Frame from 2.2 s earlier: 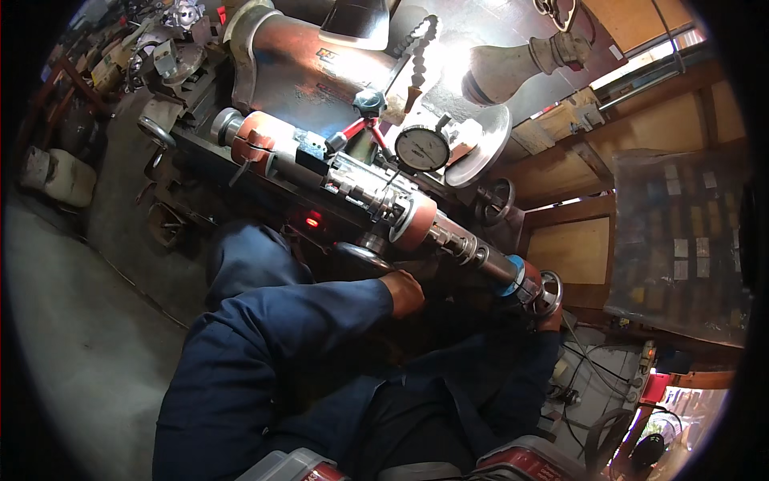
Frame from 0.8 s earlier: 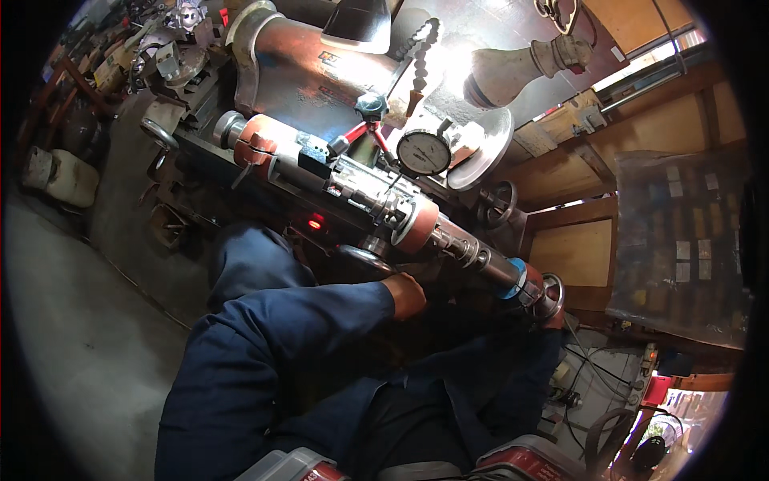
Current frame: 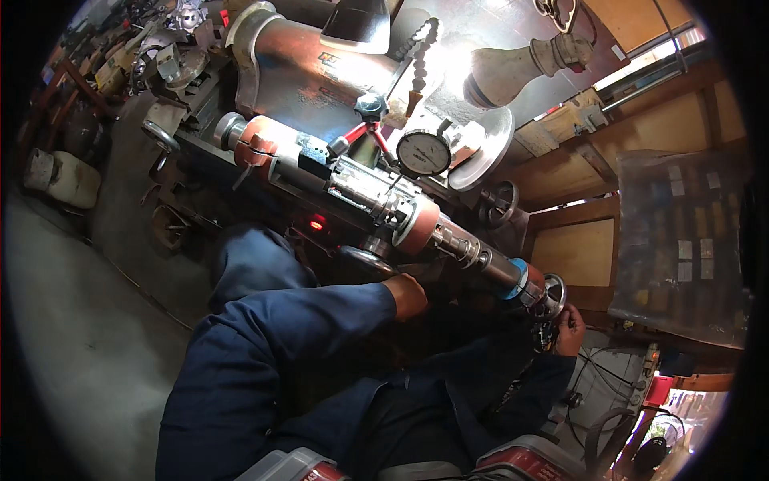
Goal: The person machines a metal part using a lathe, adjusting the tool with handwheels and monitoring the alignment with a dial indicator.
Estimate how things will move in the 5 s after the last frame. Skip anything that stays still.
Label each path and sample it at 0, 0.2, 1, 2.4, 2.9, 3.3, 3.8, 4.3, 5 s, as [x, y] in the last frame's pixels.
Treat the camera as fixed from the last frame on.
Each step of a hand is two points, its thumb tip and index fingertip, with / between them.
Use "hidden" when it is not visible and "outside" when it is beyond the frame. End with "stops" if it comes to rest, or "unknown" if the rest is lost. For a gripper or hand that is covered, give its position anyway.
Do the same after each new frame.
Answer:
right hand: [563, 310]/[560, 305] [570, 296]/[565, 290] [540, 301]/[537, 295] [573, 296]/[565, 292] [553, 284]/[552, 280] [539, 303]/[535, 299] [559, 316]/[552, 309] [567, 280]/[565, 281] [464, 212]/[463, 210]

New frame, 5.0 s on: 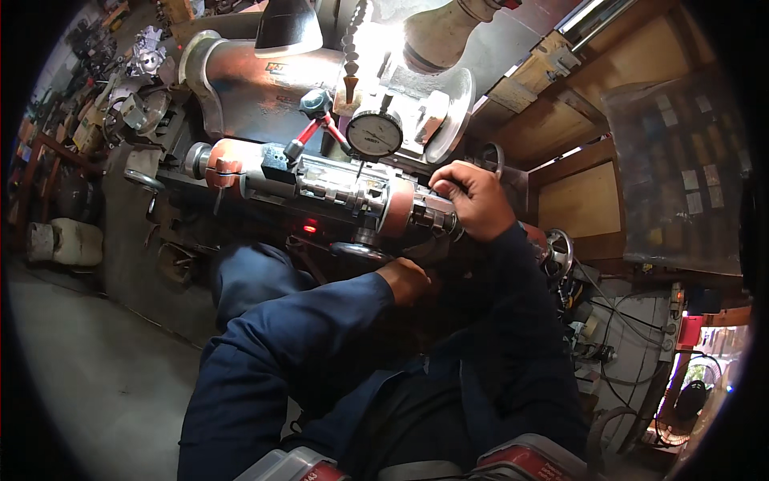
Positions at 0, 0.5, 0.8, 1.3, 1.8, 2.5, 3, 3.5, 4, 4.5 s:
right hand: [444, 184]/[442, 183] [431, 184]/[428, 185] [427, 185]/[427, 191] [432, 183]/[429, 186] [434, 186]/[434, 189] [569, 246]/[571, 234] [558, 277]/[558, 273] [580, 241]/[574, 239] [554, 265]/[554, 259] [583, 258]/[577, 253]

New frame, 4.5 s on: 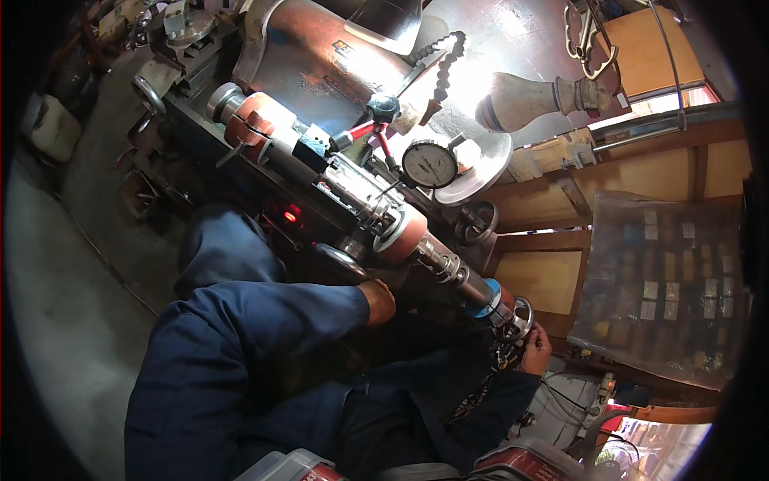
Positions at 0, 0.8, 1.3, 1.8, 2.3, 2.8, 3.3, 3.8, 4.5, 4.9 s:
chrome spoked spindle handwheel: [517, 320] [515, 319] [517, 320] [522, 318] [532, 316] [532, 316] [532, 316] [532, 316] [532, 316] [518, 320]
right hand: [535, 329]/[530, 323] [514, 309]/[510, 305] [506, 336]/[506, 331] [512, 255]/[509, 251] [437, 224]/[437, 221] [433, 224]/[435, 225] [435, 238]/[431, 246] [434, 236]/[431, 244] [464, 243]/[464, 240] [522, 321]/[526, 314]

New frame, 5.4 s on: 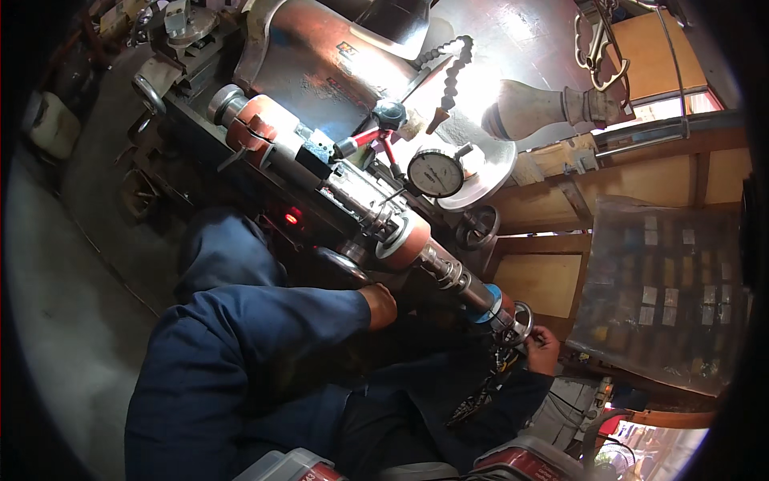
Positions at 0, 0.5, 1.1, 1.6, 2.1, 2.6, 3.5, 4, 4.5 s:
right hand: [523, 340]/[526, 332] [502, 339]/[503, 333] [524, 313]/[522, 308] [505, 338]/[503, 333] [536, 325]/[529, 323] [565, 300]/[571, 294] [442, 237]/[441, 231] [443, 236]/[440, 233] [456, 235]/[448, 231]

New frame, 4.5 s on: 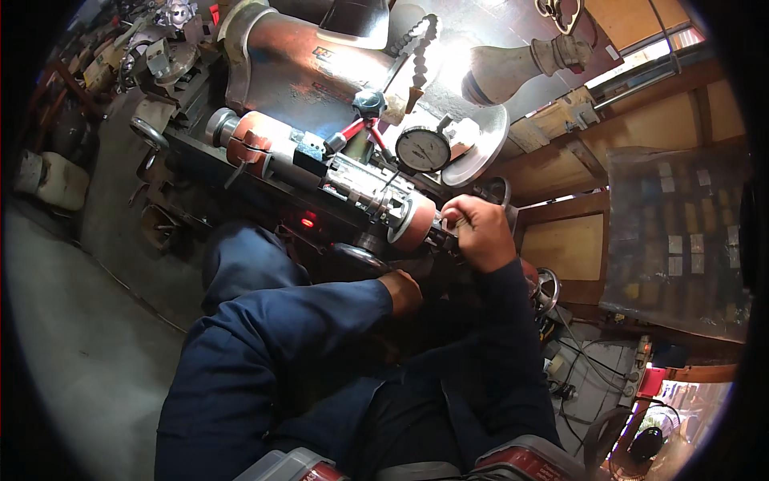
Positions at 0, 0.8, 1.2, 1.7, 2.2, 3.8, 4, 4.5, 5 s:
left hand: [405, 308]/[405, 302] [436, 316]/[444, 312] [420, 187]/[419, 137] [423, 166]/[410, 120] [423, 167]/[426, 130] [429, 316]/[431, 313] [426, 314]/[429, 311] stops
right hand: [459, 209]/[451, 207] [545, 283]/[542, 276] [553, 303]/[549, 298] [530, 298]/[531, 291] [541, 309]/[543, 305] [560, 291]/[553, 288] [561, 277]/[553, 277] [539, 277]/[534, 273] [528, 303]/[525, 298]

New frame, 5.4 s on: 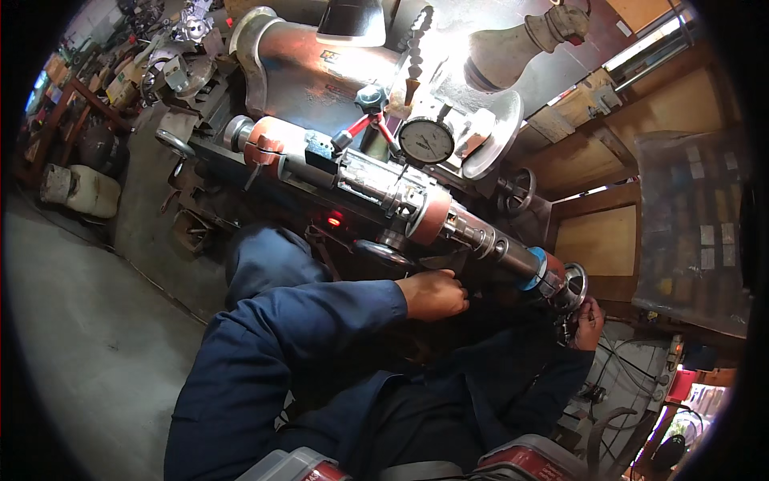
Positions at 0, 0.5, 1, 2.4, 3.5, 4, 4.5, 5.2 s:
left hand: [450, 307]/[452, 306] [511, 344]/[530, 320] [391, 203]/[389, 196] [400, 217]/[402, 211] [472, 315]/[478, 307] [473, 312]/[472, 304] stops
right hand: [584, 303]/[580, 296] [545, 326]/[538, 299] [581, 276]/[588, 266] [574, 301]/[588, 289] [595, 286]/[588, 283] [570, 280]/[565, 277] [566, 308]/[563, 302] [598, 281]/[589, 279]

